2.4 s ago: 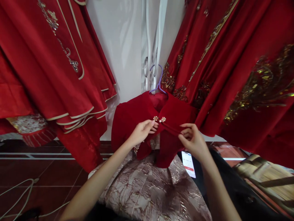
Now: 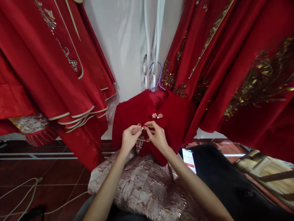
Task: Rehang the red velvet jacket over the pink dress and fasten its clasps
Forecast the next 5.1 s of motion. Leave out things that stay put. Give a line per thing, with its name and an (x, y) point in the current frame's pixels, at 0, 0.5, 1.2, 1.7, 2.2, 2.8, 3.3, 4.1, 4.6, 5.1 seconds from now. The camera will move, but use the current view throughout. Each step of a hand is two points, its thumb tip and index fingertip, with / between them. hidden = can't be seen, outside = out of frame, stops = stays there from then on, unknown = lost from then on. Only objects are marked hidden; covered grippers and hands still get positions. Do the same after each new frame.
left hand: (142, 130)/(141, 128) (145, 146)/(145, 141) (149, 148)/(146, 140) (148, 145)/(146, 137) (147, 144)/(144, 140) (144, 144)/(145, 141) (144, 145)/(143, 140) (146, 146)/(147, 140) (146, 144)/(146, 143) (147, 145)/(145, 145)
right hand: (147, 128)/(146, 126) (150, 143)/(151, 141) (157, 142)/(156, 142) (157, 143)/(151, 133) (150, 142)/(147, 135) (149, 143)/(145, 137) (151, 141)/(148, 136) (150, 144)/(151, 140) (150, 144)/(150, 142) (148, 145)/(149, 143)

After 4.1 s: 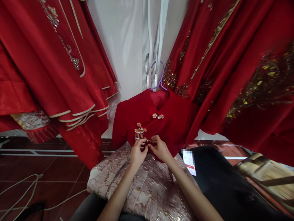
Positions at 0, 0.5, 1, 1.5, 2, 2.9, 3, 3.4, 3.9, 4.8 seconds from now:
left hand: (146, 146)/(147, 140) (146, 144)/(146, 143) (147, 145)/(145, 145) (144, 127)/(144, 128) (138, 129)/(140, 126) (143, 128)/(142, 130) (142, 125)/(140, 124) (148, 125)/(154, 114) (154, 117)/(157, 114) (160, 118)/(161, 116)
right hand: (150, 144)/(151, 140) (150, 144)/(150, 142) (148, 145)/(149, 143) (156, 154)/(156, 151) (154, 155)/(154, 150) (155, 156)/(155, 151) (155, 156)/(155, 151) (152, 154)/(152, 148) stops

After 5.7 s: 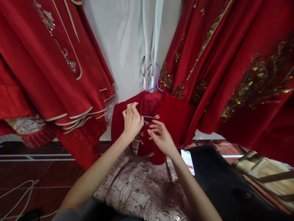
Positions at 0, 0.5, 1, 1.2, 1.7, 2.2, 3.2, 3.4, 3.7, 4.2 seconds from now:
red velvet jacket: (152, 122) (153, 108) (151, 112) (144, 118) (118, 129) (122, 131) (112, 136) (115, 140) (124, 141) (121, 139)
pink brocade dress: (146, 186) (146, 186) (149, 169) (149, 169) (149, 170) (151, 170) (150, 172) (150, 175) stops
left hand: (139, 114)/(138, 105) (121, 92)/(122, 91) (113, 87)/(112, 85) (106, 94)/(105, 92) (121, 113)/(119, 114) (129, 108)/(132, 107) (111, 118)/(111, 118) (118, 128)/(121, 127) (140, 125)/(145, 127) (131, 125)/(133, 125)
right hand: (149, 131)/(154, 122) (170, 105)/(184, 97) (178, 112)/(184, 115) (178, 110)/(181, 110) (179, 108)/(180, 106) (189, 107)/(186, 105) (200, 125)/(199, 126) (204, 126)/(205, 128) (194, 113)/(195, 114) (206, 111)/(206, 110)

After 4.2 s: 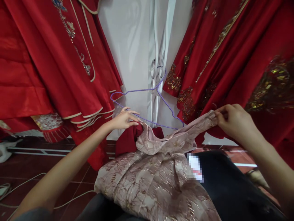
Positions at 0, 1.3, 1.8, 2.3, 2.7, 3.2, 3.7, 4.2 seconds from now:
red velvet jacket: (130, 139) (136, 147) (131, 135) (121, 134) (122, 131) (127, 131) (130, 130) (126, 128)
pink brocade dress: (157, 175) (158, 175) (158, 172) (156, 169) (157, 168) stops
purple wire hanger: (157, 90) (165, 89) (168, 88) stops
left hand: (139, 125)/(141, 125) (157, 137)/(158, 139) (137, 116)/(137, 117) (123, 116)/(122, 117) (127, 112)/(127, 112) (137, 112)/(136, 114) (133, 110)/(132, 112) (137, 102)/(136, 103)
right hand: (217, 114)/(217, 113) (193, 103)/(192, 103) (193, 104)/(191, 104) (193, 103)/(191, 103) (194, 103)/(192, 103) (194, 103)/(192, 102) (193, 102)/(191, 104) (190, 97)/(194, 106)

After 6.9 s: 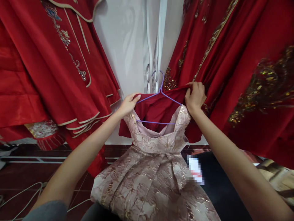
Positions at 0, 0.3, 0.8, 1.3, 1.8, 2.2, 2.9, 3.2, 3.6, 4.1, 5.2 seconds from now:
red velvet jacket: (157, 110) (157, 110) (157, 116) (159, 116) (157, 125) (158, 128) (158, 128) (158, 128) stops
left hand: (142, 95)/(144, 98) (133, 91)/(135, 93) (131, 111)/(128, 110) (133, 110)/(131, 112) (158, 123)/(155, 119) (156, 128)/(153, 121) (154, 127)/(154, 125) (155, 127)/(157, 128) (158, 127)/(159, 128) (158, 127)/(158, 130) (162, 123)/(158, 126)
right hand: (190, 90)/(187, 85) (190, 89)/(190, 90) (197, 115)/(204, 110) (188, 124)/(188, 121) (157, 137)/(160, 130) (160, 128)/(163, 123) (159, 126)/(161, 124) (160, 125)/(163, 123) (161, 124)/(163, 118) (161, 125)/(163, 120) (164, 123)/(163, 117)

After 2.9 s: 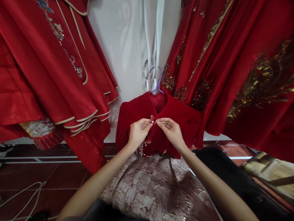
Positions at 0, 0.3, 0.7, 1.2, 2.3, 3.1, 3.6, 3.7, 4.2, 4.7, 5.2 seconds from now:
left hand: (153, 124)/(152, 122) (153, 124)/(155, 125) (157, 124)/(157, 125) (156, 123)/(157, 126) (161, 120)/(157, 123) (156, 128)/(160, 125) (145, 135)/(142, 131) (147, 135)/(144, 131) (163, 140)/(164, 140) (147, 136)/(145, 130) (147, 137)/(146, 127)
right hand: (157, 122)/(159, 121) (158, 122)/(161, 120) (159, 121)/(162, 115) (159, 122)/(161, 117) (162, 120)/(162, 113) (171, 132)/(174, 123) (195, 136)/(198, 127) (199, 134)/(205, 126) (200, 132)/(210, 122) (159, 140)/(158, 132) (154, 146)/(151, 136)

